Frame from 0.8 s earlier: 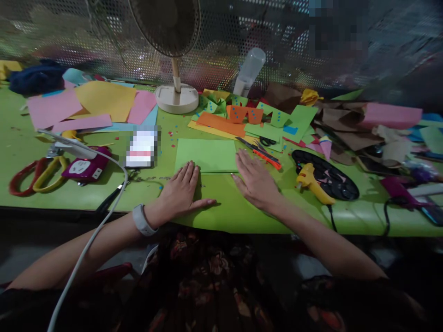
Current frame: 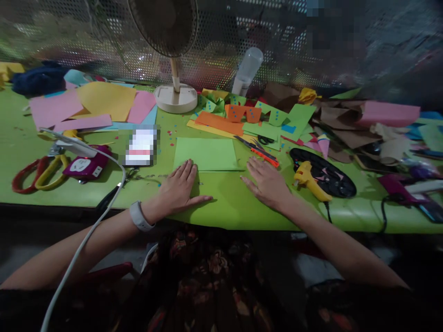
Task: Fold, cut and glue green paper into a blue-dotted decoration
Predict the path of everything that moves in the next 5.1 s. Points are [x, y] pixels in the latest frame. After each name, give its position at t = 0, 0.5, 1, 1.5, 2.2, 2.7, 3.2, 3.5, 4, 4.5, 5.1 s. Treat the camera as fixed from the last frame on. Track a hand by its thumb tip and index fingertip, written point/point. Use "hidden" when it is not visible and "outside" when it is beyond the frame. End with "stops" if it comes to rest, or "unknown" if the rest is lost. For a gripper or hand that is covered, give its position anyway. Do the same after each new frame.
left hand: [211, 199]/[196, 165] [210, 167]/[201, 166] [217, 172]/[201, 174] [187, 169]/[170, 176] [204, 169]/[193, 171] [204, 169]/[192, 170] [199, 170]/[199, 168] [198, 170]/[200, 167] [196, 167]/[199, 172] [199, 161]/[203, 160] [221, 189]/[219, 161]
right hand: [242, 177]/[245, 165] [220, 169]/[229, 173] [217, 170]/[229, 173] [217, 170]/[230, 174] [215, 173]/[229, 174] [245, 172]/[255, 173] [229, 168]/[226, 172] [232, 168]/[228, 173] [223, 168]/[221, 169] [221, 165]/[222, 167] [221, 164]/[222, 167]

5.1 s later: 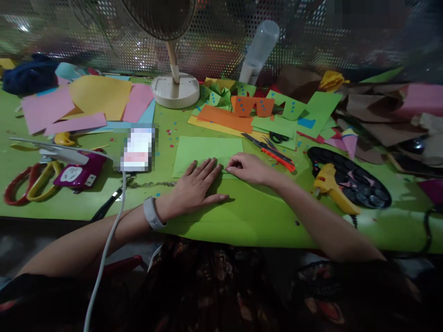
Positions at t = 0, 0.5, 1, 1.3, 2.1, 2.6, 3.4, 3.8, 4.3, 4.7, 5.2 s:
left hand: [226, 199]/[224, 166] [225, 199]/[225, 167] [225, 197]/[223, 168] [223, 195]/[221, 165] [224, 197]/[221, 166] [207, 203]/[203, 166] [208, 204]/[206, 169] [208, 204]/[205, 168] [207, 199]/[205, 168] [224, 169]/[209, 175] [220, 177]/[201, 180]
right hand: [227, 169]/[228, 171] [241, 170]/[243, 173] [220, 184]/[221, 165] [217, 191]/[222, 167] [217, 194]/[222, 168] [234, 196]/[238, 170] [204, 176]/[215, 177] [232, 178]/[245, 180] [236, 172]/[249, 177] [228, 177]/[242, 178] [227, 177]/[242, 178]

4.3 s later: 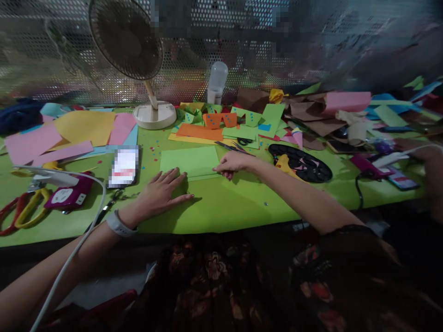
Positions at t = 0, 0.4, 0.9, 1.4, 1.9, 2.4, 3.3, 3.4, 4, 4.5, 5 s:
folded green paper: [195, 170] [197, 168] [197, 170] [191, 171] [194, 159] [200, 155] [193, 163] [194, 163] [196, 165] [196, 156] [202, 154]
left hand: [191, 199]/[187, 175] [202, 171]/[190, 179] [200, 179]/[185, 185] [170, 184]/[152, 189] [182, 145]/[177, 164] [200, 149]/[193, 159] [197, 159]/[197, 163] [198, 160]/[197, 164] [197, 158]/[197, 164] [199, 159]/[199, 163] [203, 162]/[206, 162]
right hand: [212, 173]/[223, 175] [207, 178]/[219, 177] [207, 179]/[220, 178] [210, 177]/[220, 178] [210, 171]/[215, 170] [206, 159]/[209, 161] [204, 173]/[194, 175] [204, 173]/[193, 174] [204, 175]/[193, 178] [199, 166]/[197, 162] [203, 164]/[203, 154]

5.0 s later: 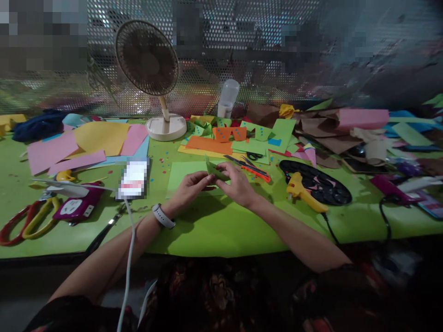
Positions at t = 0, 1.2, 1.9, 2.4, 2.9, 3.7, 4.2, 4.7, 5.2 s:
left hand: [214, 178]/[216, 178] [212, 172]/[207, 174] [210, 171]/[207, 175] [209, 171]/[207, 174] [215, 176]/[208, 178] [214, 177]/[207, 181] [216, 183]/[206, 185] [215, 179]/[209, 180] [214, 183]/[212, 182]
right hand: [213, 180]/[213, 169] [215, 172]/[220, 174] [213, 174]/[219, 176] stops

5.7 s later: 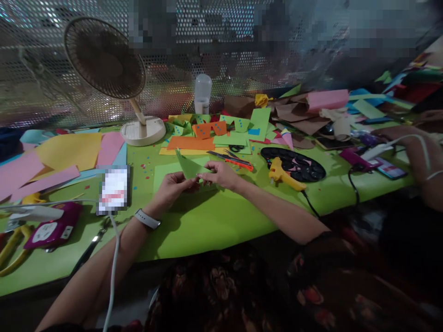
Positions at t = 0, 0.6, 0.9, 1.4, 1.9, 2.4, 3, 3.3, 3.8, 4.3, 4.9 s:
folded green paper: [190, 169] [190, 168] [189, 167] [191, 168] [190, 169] [188, 167] [194, 171] [197, 172] [199, 174] [198, 173] [194, 169]
left hand: [198, 180]/[197, 181] [198, 179]/[195, 181] [198, 179]/[195, 182] [197, 180]/[195, 182] [196, 180]/[194, 184] [194, 178]/[190, 182] [195, 183]/[189, 188] [197, 186]/[191, 191] [199, 187]/[193, 192] [199, 188]/[192, 192] [196, 183]/[187, 186]
right hand: [195, 178]/[200, 176] [196, 177]/[201, 176] [194, 176]/[203, 176] [196, 181]/[200, 179] [199, 181]/[205, 182] [211, 171]/[212, 173] [203, 184]/[207, 182] [202, 187]/[203, 184] [202, 189]/[202, 184] [200, 191]/[202, 186] [207, 182]/[209, 181]

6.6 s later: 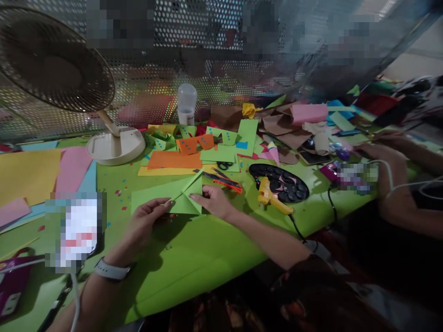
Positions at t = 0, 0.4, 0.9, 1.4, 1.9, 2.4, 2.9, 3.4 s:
black-handled scissors: [224, 165] [224, 165] [224, 165] [221, 165] [229, 173] [234, 182] [222, 192] [209, 179]
left hand: [172, 205]/[170, 200] [169, 202]/[169, 195] [164, 199]/[166, 192] [166, 201]/[168, 194] [167, 200]/[168, 193] [167, 201]/[168, 192] [166, 199]/[166, 192] [164, 198]/[165, 192]
right hand: [187, 197]/[195, 202] [229, 189]/[227, 189] [227, 184]/[229, 179] [224, 169]/[227, 160] [235, 176]/[240, 171] [238, 184]/[245, 183] [224, 215]/[224, 208] [201, 200]/[203, 189]

